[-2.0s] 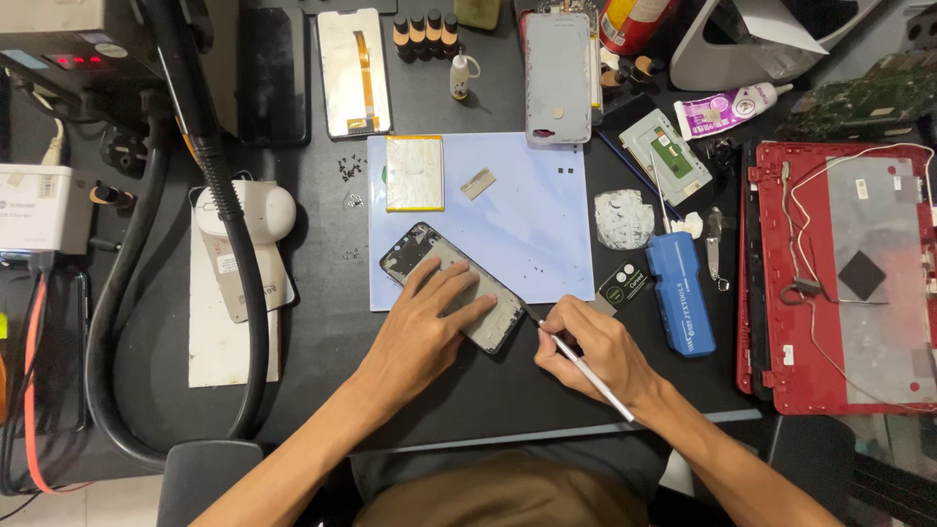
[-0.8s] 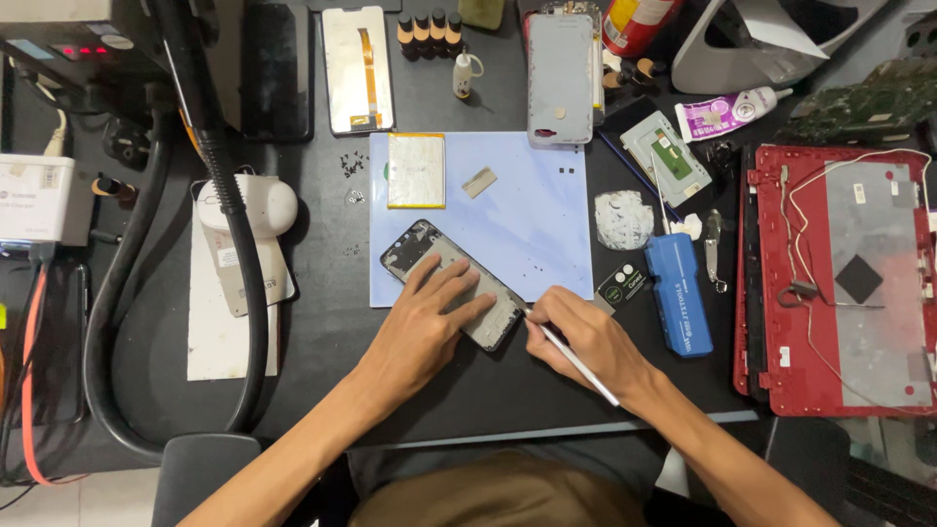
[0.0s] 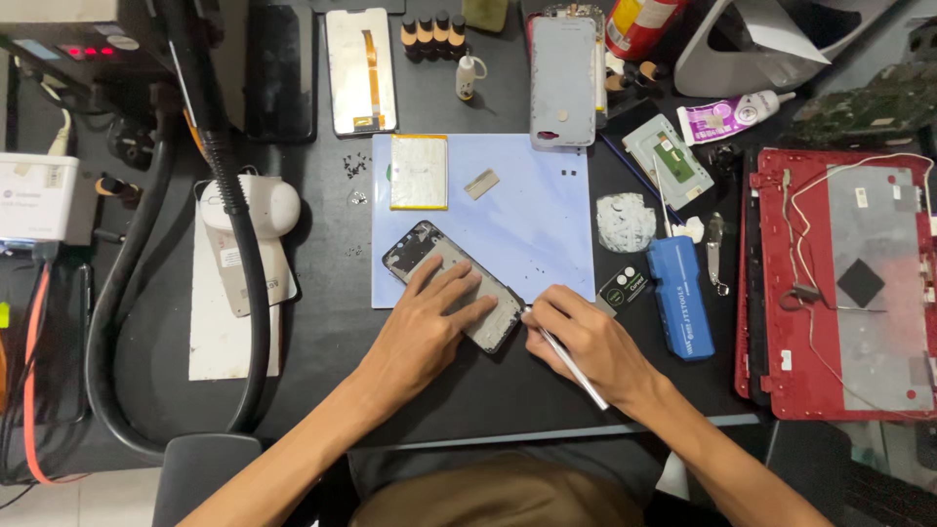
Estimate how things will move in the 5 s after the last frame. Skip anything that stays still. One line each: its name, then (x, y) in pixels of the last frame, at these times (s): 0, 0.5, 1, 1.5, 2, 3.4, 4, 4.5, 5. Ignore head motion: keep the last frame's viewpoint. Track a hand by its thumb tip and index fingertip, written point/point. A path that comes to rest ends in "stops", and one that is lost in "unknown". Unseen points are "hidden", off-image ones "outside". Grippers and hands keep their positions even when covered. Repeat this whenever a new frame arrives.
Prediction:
disassembled phone frame with grey metal plate: (455, 287) (457, 291) (474, 307) (479, 313) (479, 314) (506, 319) (511, 318) (508, 321) (500, 309)
silver precision knife: (562, 356) (573, 362) (560, 347) (558, 349) (549, 337) (581, 300) (561, 311) (556, 313) (588, 287)
left hand: (453, 326)/(490, 296) (454, 331)/(492, 302) (466, 353)/(511, 318) (472, 358)/(513, 325) (474, 354)/(512, 325) (503, 372)/(538, 342) (506, 367)/(531, 341) (507, 377)/(530, 347) (495, 352)/(535, 322)
right hand: (531, 337)/(534, 321) (536, 348)/(539, 330) (525, 326)/(531, 316) (527, 331)/(535, 321) (519, 319)/(526, 309) (529, 299)/(527, 284) (534, 291)/(543, 284) (535, 293)/(545, 284) (566, 263)/(573, 263)

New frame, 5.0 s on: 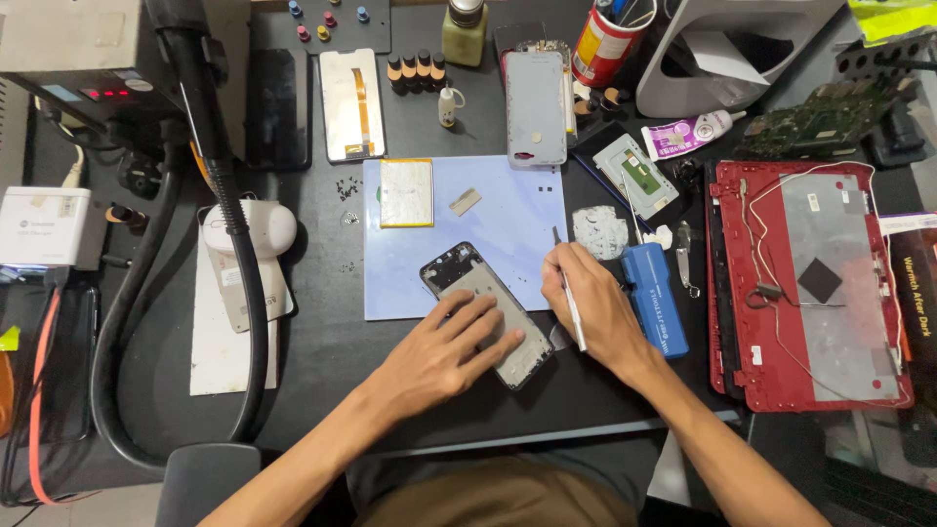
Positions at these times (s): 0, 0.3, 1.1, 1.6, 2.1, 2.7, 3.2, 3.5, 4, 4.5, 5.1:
disassembled phone frame with grey metal plate: (486, 316) (478, 316) (461, 323) stops
silver precision knife: (568, 293) (566, 293) (545, 367) (540, 363) (540, 364) (537, 360) (536, 354) (546, 370) (548, 375) (543, 367) (538, 368)
left hand: (484, 357)/(520, 326) (473, 354)/(514, 326) (463, 357)/(488, 317) (464, 366)/(487, 323) (466, 370)/(479, 321) stops
right hand: (546, 271)/(554, 272) (528, 273)/(545, 275) (514, 351)/(519, 337) (510, 344)/(514, 328) (511, 348)/(514, 332) (512, 345)/(514, 333) (509, 342)/(510, 328) (512, 353)/(519, 339) stops

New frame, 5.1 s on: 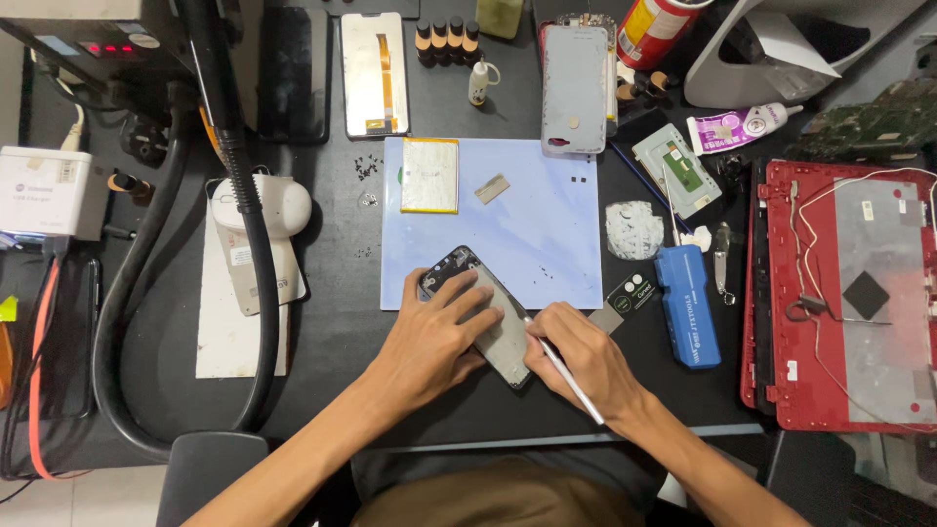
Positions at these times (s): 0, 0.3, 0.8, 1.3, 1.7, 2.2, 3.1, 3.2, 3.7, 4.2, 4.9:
silver precision knife: (561, 367) (563, 367) (563, 367) (567, 374) (571, 377) (576, 381) (554, 353) (556, 356) (583, 368) (585, 376) (573, 365)
right hand: (532, 343)/(540, 333) (535, 343)/(540, 334) (533, 343)/(541, 333) (533, 346)/(544, 339) (537, 349)/(547, 342) (541, 353)/(553, 346) (525, 334)/(533, 322) (529, 337)/(536, 325) (552, 349)/(557, 335) (548, 353)/(554, 341) (544, 347)/(548, 330)

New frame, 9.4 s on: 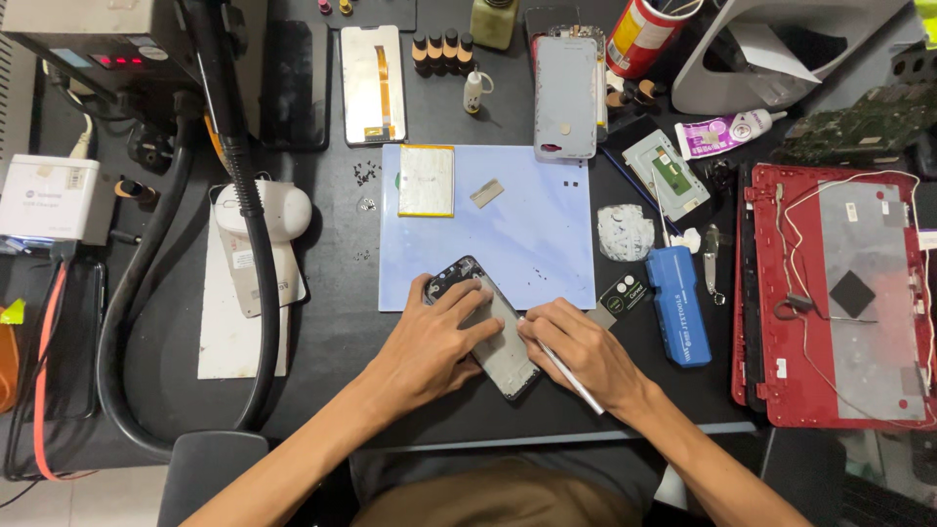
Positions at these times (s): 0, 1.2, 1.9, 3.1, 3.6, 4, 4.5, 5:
disassembled phone frame with grey metal plate: (483, 328) (487, 336) (490, 340) (498, 348) stops

